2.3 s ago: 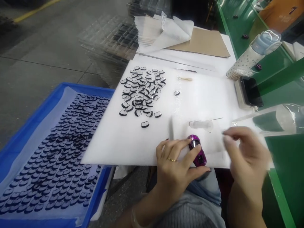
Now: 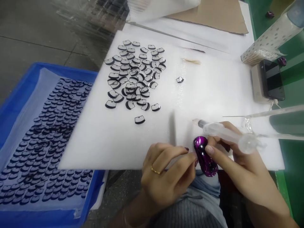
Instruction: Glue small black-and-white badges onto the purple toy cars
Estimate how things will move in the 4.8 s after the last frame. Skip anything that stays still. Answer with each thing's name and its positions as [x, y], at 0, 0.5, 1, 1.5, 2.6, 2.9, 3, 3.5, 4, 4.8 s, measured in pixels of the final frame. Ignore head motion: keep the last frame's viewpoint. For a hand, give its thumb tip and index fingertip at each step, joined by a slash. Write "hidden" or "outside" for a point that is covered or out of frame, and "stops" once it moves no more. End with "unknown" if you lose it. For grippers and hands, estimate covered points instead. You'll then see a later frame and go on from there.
purple toy car: [205, 156] [204, 155] [202, 154] [206, 156] [245, 194] [249, 205] [239, 199] [240, 203] [235, 196] [234, 193]
left hand: [190, 155]/[194, 158] [192, 157]/[195, 153] [194, 156]/[197, 151] [200, 151]/[201, 148] [219, 196]/[227, 194] [217, 192]/[223, 170] [221, 190]/[220, 164] [223, 191]/[222, 169] [221, 184]/[220, 168] [221, 183]/[219, 164]
right hand: [208, 145]/[209, 153] [205, 142]/[205, 148] [204, 143]/[206, 147] [227, 156]/[229, 160] [235, 191]/[264, 187] [237, 199]/[274, 202] [237, 200]/[281, 211] [234, 200]/[285, 218] [232, 197]/[256, 201] [229, 192]/[247, 195]

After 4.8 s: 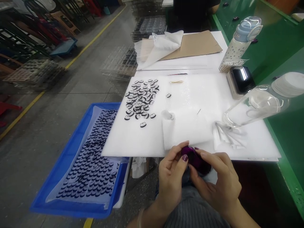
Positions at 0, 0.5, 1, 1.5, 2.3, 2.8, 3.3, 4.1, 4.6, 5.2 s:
purple toy car: [196, 160] [194, 161] [194, 162] [193, 162] outside hidden hidden hidden hidden hidden
purple toy car: hidden hidden hidden hidden outside outside [225, 160] [178, 141] [180, 140] [190, 152]
wooden toothpick: [199, 111] [199, 111] [199, 111] [199, 111] [199, 111] [199, 111] [199, 111] [199, 110] [164, 111] [165, 121]
left hand: [187, 154]/[187, 143] [185, 158]/[188, 145] [188, 158]/[189, 146] [187, 156]/[188, 148] [197, 163]/[200, 158] unknown
right hand: [195, 161]/[197, 155] [194, 161]/[190, 155] [192, 162]/[195, 151] [193, 163]/[197, 151] outside [300, 77]/[300, 71] [236, 154]/[228, 143] [200, 111]/[198, 112] [165, 110]/[165, 112] [181, 121]/[172, 114]

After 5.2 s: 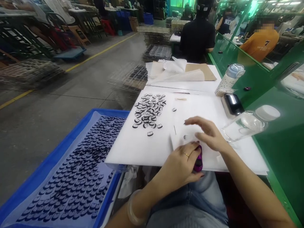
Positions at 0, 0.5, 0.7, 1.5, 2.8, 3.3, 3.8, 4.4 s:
clear glue syringe: [187, 137] [216, 136] [222, 146] hidden hidden hidden [229, 130] [195, 129]
white wiping cloth: [229, 146] [229, 146] [229, 146] [229, 146] [229, 146] [229, 146] [225, 145] [220, 143]
left hand: [201, 173]/[202, 151] [198, 169]/[201, 153] [201, 169]/[198, 151] [203, 165]/[198, 149] [202, 168]/[197, 149] [206, 166]/[197, 149] [206, 167]/[198, 151] [200, 170]/[198, 150]
right hand: [189, 132]/[181, 125] [212, 132]/[212, 144] [222, 142]/[221, 153] unknown

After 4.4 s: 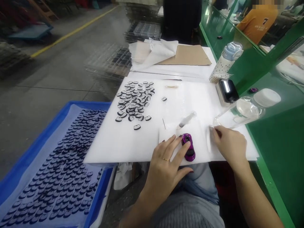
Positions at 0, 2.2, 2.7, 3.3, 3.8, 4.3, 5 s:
white wiping cloth: [214, 133] hidden hidden [229, 158] [191, 147] [190, 157] [212, 154]
small black-edged badge: hidden [54, 164] [144, 145] [174, 159] [181, 153] stops
left hand: [192, 163]/[189, 143] [67, 159]/[66, 156] [144, 145]/[144, 144] [172, 159]/[173, 151] [183, 154]/[186, 148] [187, 154]/[187, 148] [185, 155]/[186, 147]

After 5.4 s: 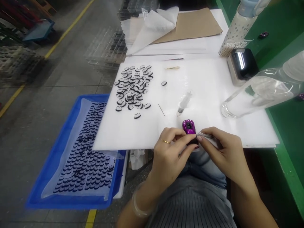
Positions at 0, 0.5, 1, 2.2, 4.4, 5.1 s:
clear glue syringe: [184, 103] [184, 103] [184, 103] [184, 103] hidden [243, 146]
white wiping cloth: [207, 137] [207, 139] [195, 137] [214, 109] stops
left hand: [194, 141]/[196, 135] [186, 137]/[190, 129] [187, 143]/[190, 128] [196, 146]/[195, 133] [197, 146]/[197, 129] [199, 145]/[198, 129]
right hand: [200, 136]/[200, 137] [196, 138]/[199, 138] [197, 144]/[193, 142] unknown

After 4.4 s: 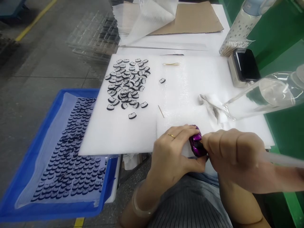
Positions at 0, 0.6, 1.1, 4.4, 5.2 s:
purple toy car: [197, 142] [199, 142] [198, 141] [196, 135] [196, 135]
clear glue syringe: hidden [268, 165] [227, 94] [213, 99] [213, 99]
white wiping cloth: [215, 108] [215, 108] hidden outside [277, 111]
clear plastic bottle with white cap: [268, 94] [268, 94] [268, 94] [268, 94] [301, 78]

